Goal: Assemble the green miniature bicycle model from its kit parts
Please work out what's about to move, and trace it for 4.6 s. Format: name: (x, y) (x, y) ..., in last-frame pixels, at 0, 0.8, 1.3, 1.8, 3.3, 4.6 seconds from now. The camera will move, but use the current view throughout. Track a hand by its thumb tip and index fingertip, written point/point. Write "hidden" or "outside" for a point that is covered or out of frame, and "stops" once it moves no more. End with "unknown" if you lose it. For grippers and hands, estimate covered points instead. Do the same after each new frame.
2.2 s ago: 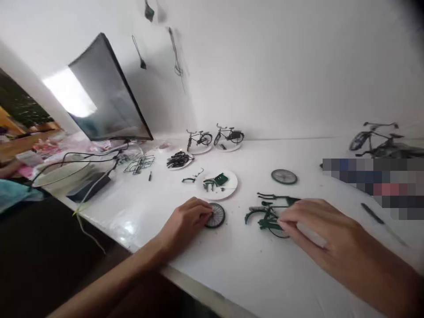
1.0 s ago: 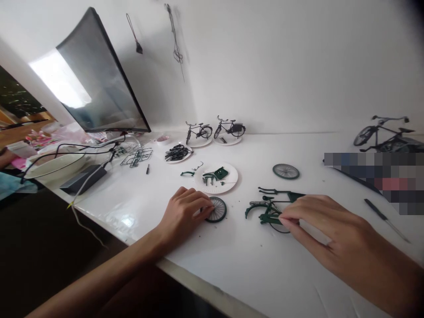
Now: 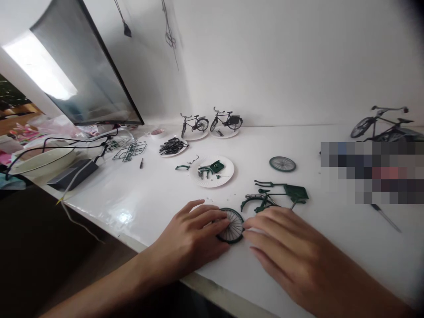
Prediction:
dark-rimmed spoked miniature wheel: (229, 225) (230, 224) (231, 227) (231, 228) (232, 231) (276, 208)
green miniature bicycle frame: (268, 203) (268, 203) (268, 203) (268, 203) (268, 203) (291, 205)
left hand: (229, 244)/(234, 225) (227, 240)/(236, 235) (228, 230)/(234, 229) (226, 232)/(233, 230) (231, 252)/(239, 211) (276, 221)/(272, 204)
right hand: (259, 244)/(246, 241) (243, 260)/(228, 248) (245, 261)/(234, 257) (247, 262)/(232, 255) (254, 240)/(238, 219) (278, 212)/(279, 213)

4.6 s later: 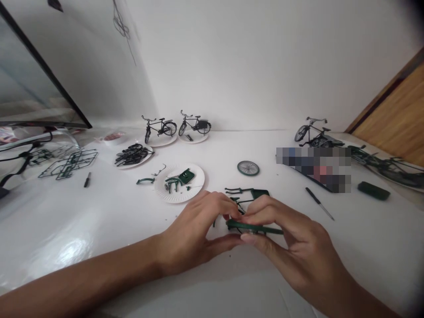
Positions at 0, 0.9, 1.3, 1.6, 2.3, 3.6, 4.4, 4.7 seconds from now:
dark-rimmed spoked miniature wheel: (244, 226) (248, 225) (253, 229) (249, 223) (248, 236) (223, 237) (225, 237) (226, 241)
green miniature bicycle frame: (257, 223) (257, 218) hidden hidden hidden (244, 221) (243, 228) (237, 227)
left hand: (245, 240)/(240, 222) (241, 234)/(253, 204) (243, 242)/(258, 208) (243, 245)/(258, 208) (242, 247)/(263, 219) (225, 265)/(229, 219) (235, 271)/(234, 219) (241, 281)/(234, 220)
right hand: (246, 229)/(247, 232) (248, 225)/(246, 224) (242, 230)/(234, 220) (248, 220)/(239, 200) (246, 231)/(240, 188) (247, 226)/(244, 236) (238, 233)/(232, 242) (235, 234)/(230, 241)

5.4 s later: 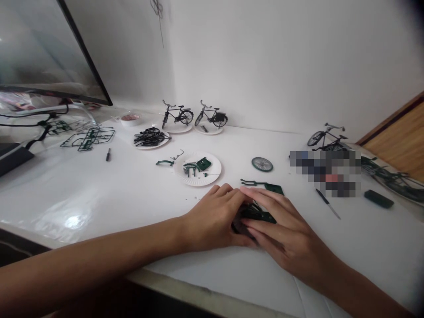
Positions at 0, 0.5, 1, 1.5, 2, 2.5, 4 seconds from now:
left hand: (262, 250)/(255, 202) (259, 252)/(252, 205) (258, 256)/(253, 208) (256, 252)/(255, 208) (254, 248)/(253, 209) (252, 249)/(254, 210) (249, 236)/(250, 214)
right hand: (256, 225)/(244, 224) (262, 228)/(249, 221) (255, 232)/(242, 220) (261, 234)/(244, 223) (263, 234)/(249, 225) (262, 227)/(248, 217) (261, 223)/(252, 218)

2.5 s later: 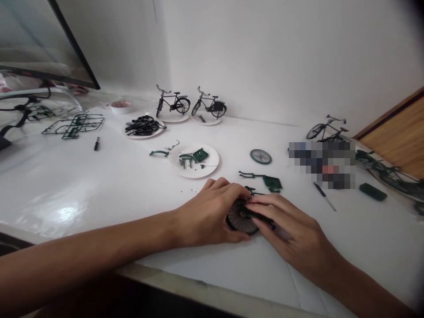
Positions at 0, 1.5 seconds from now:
left hand: (250, 242)/(253, 203) (246, 228)/(249, 207)

